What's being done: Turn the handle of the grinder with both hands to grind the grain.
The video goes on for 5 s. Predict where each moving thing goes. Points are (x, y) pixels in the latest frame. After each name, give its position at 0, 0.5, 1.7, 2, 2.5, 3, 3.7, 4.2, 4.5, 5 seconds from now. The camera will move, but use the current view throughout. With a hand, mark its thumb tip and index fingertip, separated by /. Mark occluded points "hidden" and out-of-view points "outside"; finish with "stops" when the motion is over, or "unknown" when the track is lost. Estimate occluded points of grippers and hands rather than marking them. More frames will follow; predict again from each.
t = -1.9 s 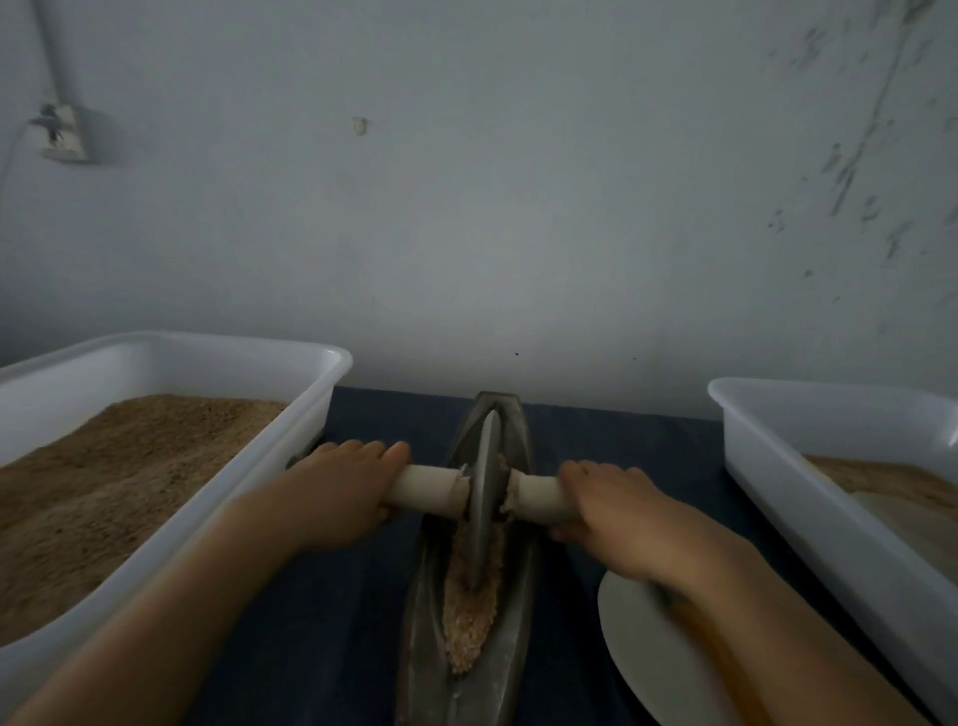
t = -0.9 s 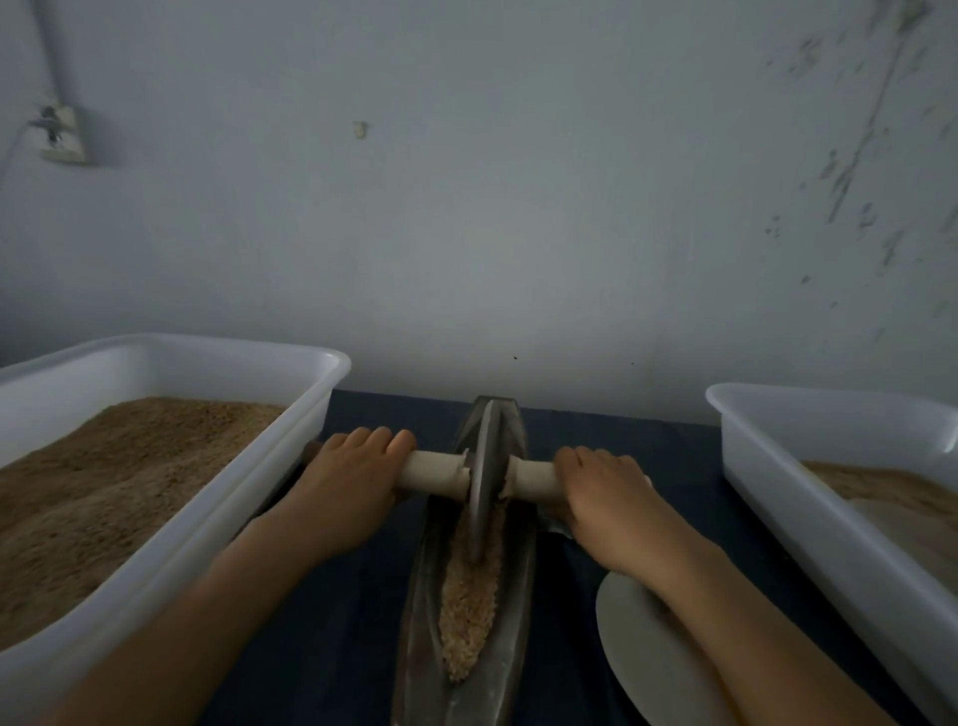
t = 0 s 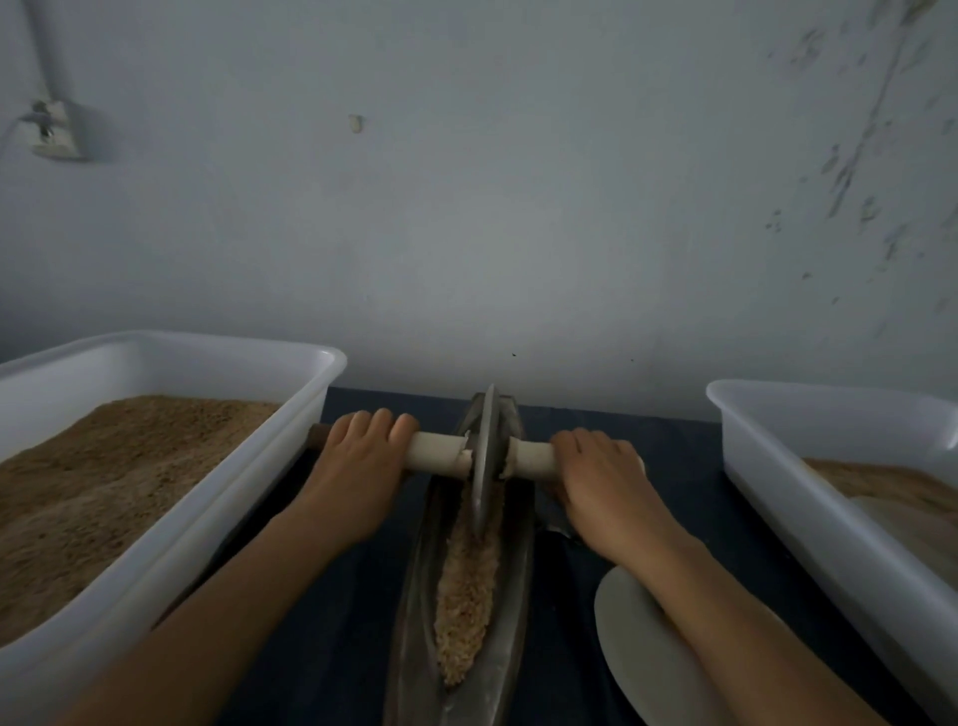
metal grinding wheel with white handles: (486, 458) (476, 523) (470, 527) (478, 486) (476, 490) (473, 503) (477, 507) (485, 476) (484, 454) (474, 521)
left hand: (422, 461)/(425, 424) (390, 541)/(402, 504) (388, 546)/(398, 513) (406, 489)/(414, 453) (411, 493)/(419, 452) (400, 519)/(411, 487) (402, 510)/(414, 476) (413, 477)/(421, 438) (421, 460)/(424, 425) (393, 527)/(410, 489)
right hand: (548, 481)/(548, 456) (540, 557)/(550, 527) (538, 562)/(551, 531) (539, 503)/(546, 479) (540, 504)/(544, 480) (533, 525)/(544, 497) (537, 536)/(547, 506) (545, 493)/(549, 473) (559, 468)/(545, 442) (539, 552)/(553, 527)

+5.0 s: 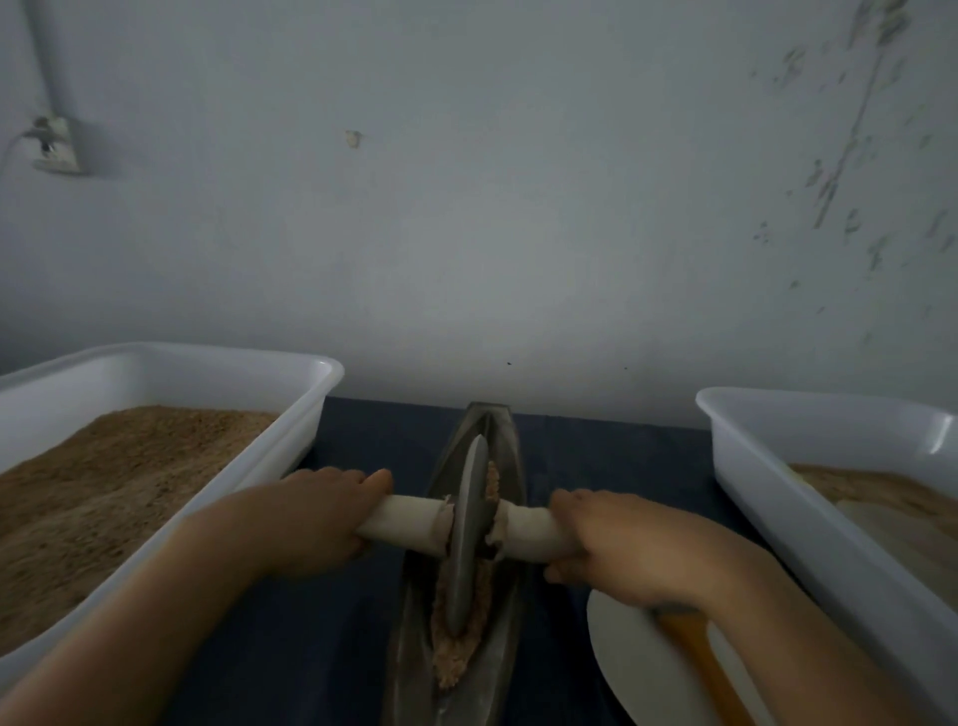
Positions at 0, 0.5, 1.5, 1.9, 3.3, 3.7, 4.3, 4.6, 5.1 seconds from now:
metal grinding wheel with white handles: (469, 528) (480, 465) (478, 481) (475, 484) (470, 515) (471, 515) (476, 488) (471, 531) (482, 464)
left hand: (389, 535)/(405, 497) (417, 469)/(424, 431) (405, 487)/(410, 454) (410, 485)/(415, 449) (393, 528)/(405, 491) (390, 533)/(402, 501) (407, 490)/(415, 451) (381, 549)/(395, 515) (414, 467)/(419, 431)
right hand: (532, 558)/(546, 533) (547, 482)/(539, 458) (533, 494)/(539, 473) (539, 495)/(540, 475) (527, 544)/(537, 514) (528, 543)/(540, 520) (534, 506)/(540, 484) (534, 568)/(554, 538) (549, 480)/(543, 460)

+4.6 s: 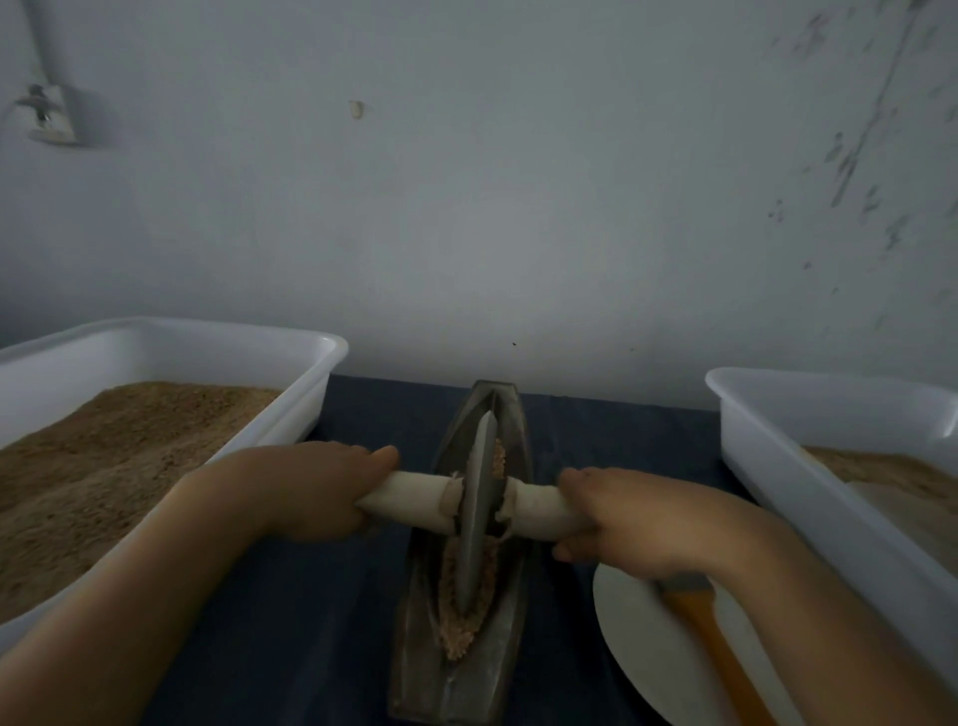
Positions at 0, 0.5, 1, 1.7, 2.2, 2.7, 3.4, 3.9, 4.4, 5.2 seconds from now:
metal grinding wheel with white handles: (477, 506) (488, 440) (475, 505) (485, 447) (473, 506) (483, 458) (477, 496) (485, 459) (480, 478) (487, 443)
left hand: (388, 522)/(402, 489) (420, 443)/(425, 407) (386, 519)/(405, 487) (418, 450)/(421, 412) (384, 518)/(400, 490) (412, 463)/(413, 430) (386, 515)/(404, 484) (412, 458)/(419, 426) (405, 486)/(418, 447) (416, 445)/(423, 415)
right hand: (541, 543)/(561, 513) (555, 457)/(550, 438) (541, 545)/(570, 522) (546, 469)/(549, 444) (537, 543)/(556, 513) (540, 470)/(542, 441) (537, 528)/(549, 499) (544, 480)/(551, 462) (538, 506)/(548, 479) (548, 458)/(548, 435)

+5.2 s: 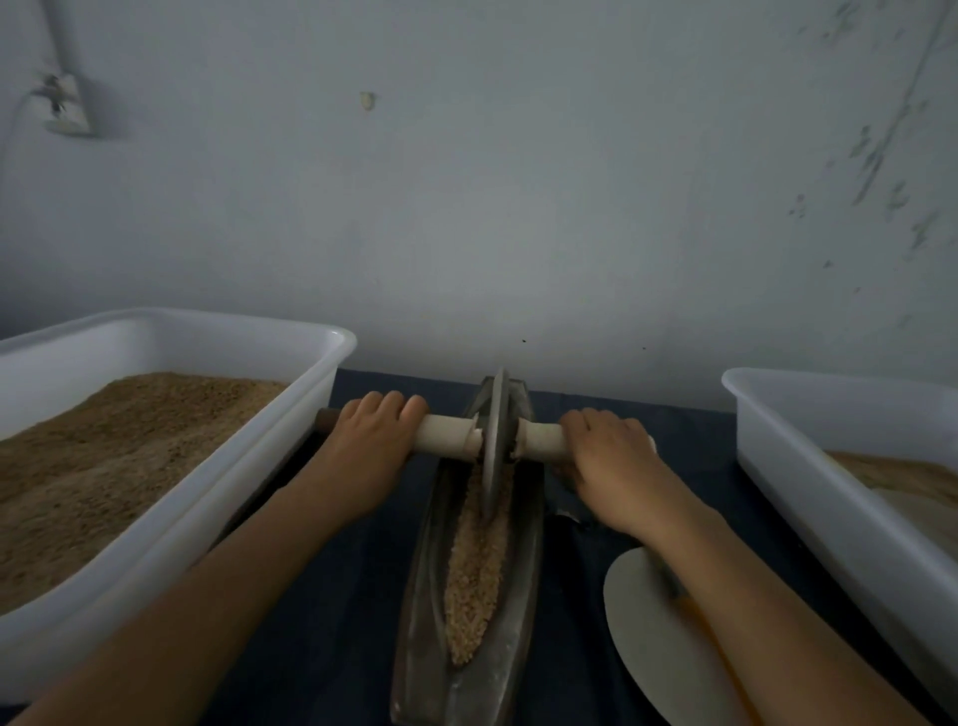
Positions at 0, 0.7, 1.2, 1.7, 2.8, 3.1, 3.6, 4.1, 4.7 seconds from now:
metal grinding wheel with white handles: (495, 440) (483, 497) (498, 443) (485, 506) (485, 509) (491, 469) (492, 462) (484, 493) (490, 459)
left hand: (424, 441)/(431, 411) (395, 512)/(414, 482) (424, 445)/(436, 409) (387, 522)/(408, 488) (382, 525)/(405, 494) (408, 471)/(421, 438) (414, 463)/(427, 425) (390, 508)/(410, 479) (422, 460)/(428, 422)
right hand: (559, 457)/(558, 433) (543, 529)/(560, 500) (562, 466)/(556, 433) (553, 548)/(565, 517) (552, 551)/(585, 526) (547, 494)/(559, 472) (546, 487)/(556, 462) (544, 531)/(567, 506) (549, 480)/(560, 464)

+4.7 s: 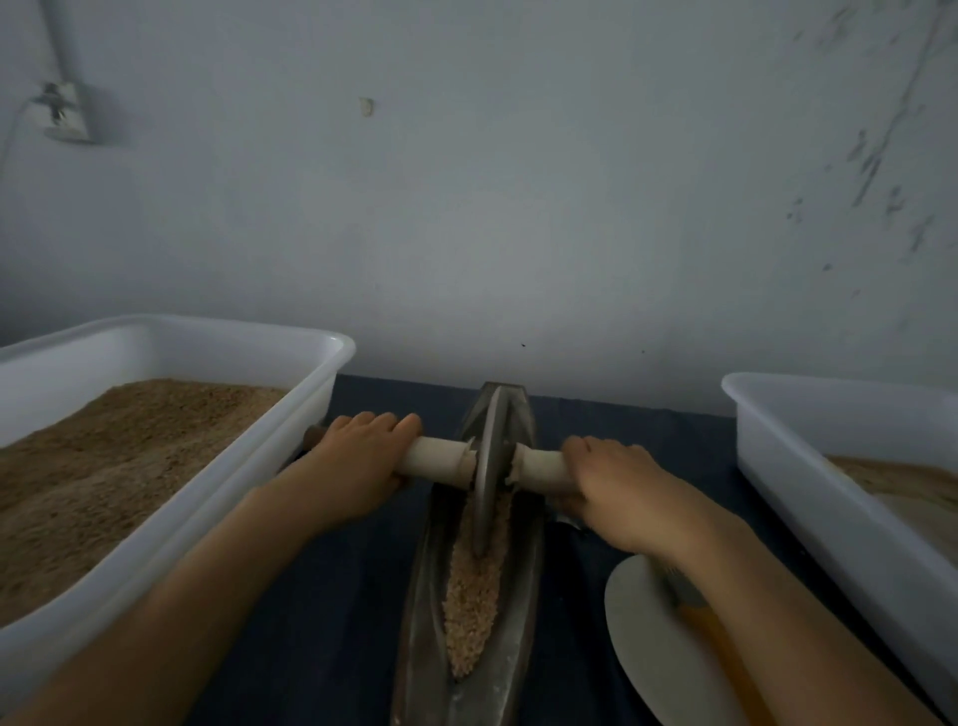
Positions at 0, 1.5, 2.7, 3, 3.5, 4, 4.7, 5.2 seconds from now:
metal grinding wheel with white handles: (489, 466) (482, 512) (478, 510) (495, 455) (489, 489) (484, 487) (487, 495) (488, 483)
left hand: (421, 467)/(427, 428) (391, 527)/(409, 498) (383, 531)/(407, 500) (418, 451)/(428, 421) (403, 494)/(424, 458) (397, 496)/(416, 468) (399, 503)/(424, 468) (406, 490)/(419, 463)
right hand: (550, 487)/(561, 470) (551, 554)/(565, 523) (548, 549)/(555, 510) (562, 477)/(566, 460) (548, 527)/(563, 500) (546, 523)/(558, 497) (547, 536)/(559, 504) (549, 515)/(565, 492)

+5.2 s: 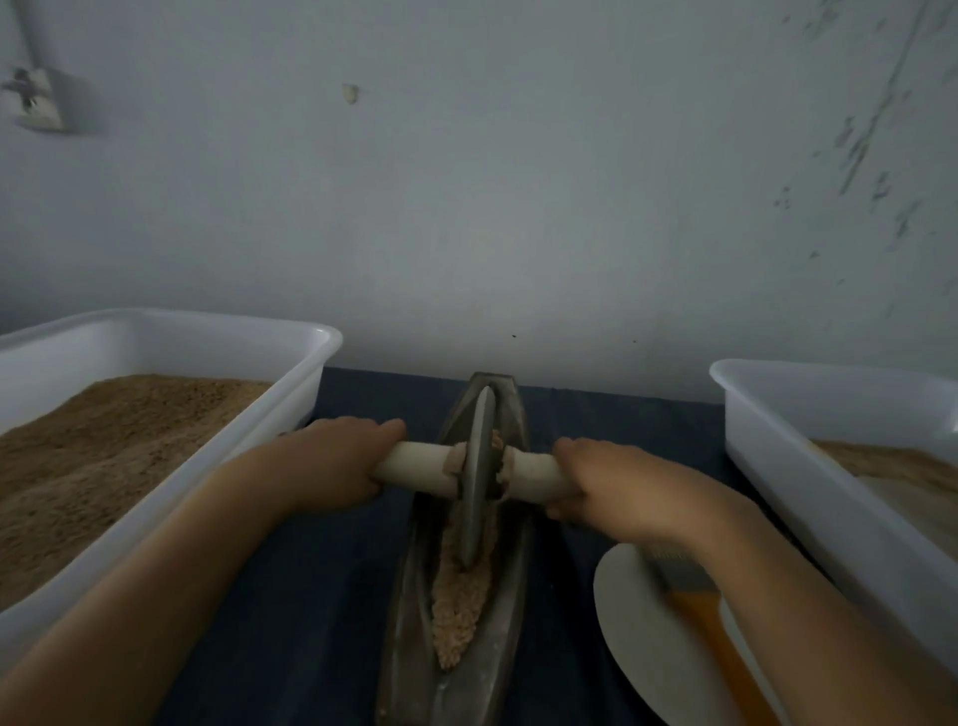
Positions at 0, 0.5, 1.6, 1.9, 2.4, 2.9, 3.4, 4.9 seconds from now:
metal grinding wheel with white handles: (477, 473) (484, 462) (483, 454) (474, 505) (480, 452) (475, 487) (478, 462) (487, 436)
left hand: (395, 481)/(408, 455) (402, 465)/(416, 429) (408, 450)/(420, 411) (379, 513)/(407, 478) (404, 456)/(409, 425) (387, 497)/(408, 461) (397, 477)/(408, 441) (410, 440)/(411, 401)
right hand: (538, 503)/(554, 481) (544, 487)/(551, 462) (545, 477)/(551, 453) (543, 549)/(555, 518) (550, 467)/(548, 447) (536, 522)/(551, 492) (537, 480)/(546, 456) unknown

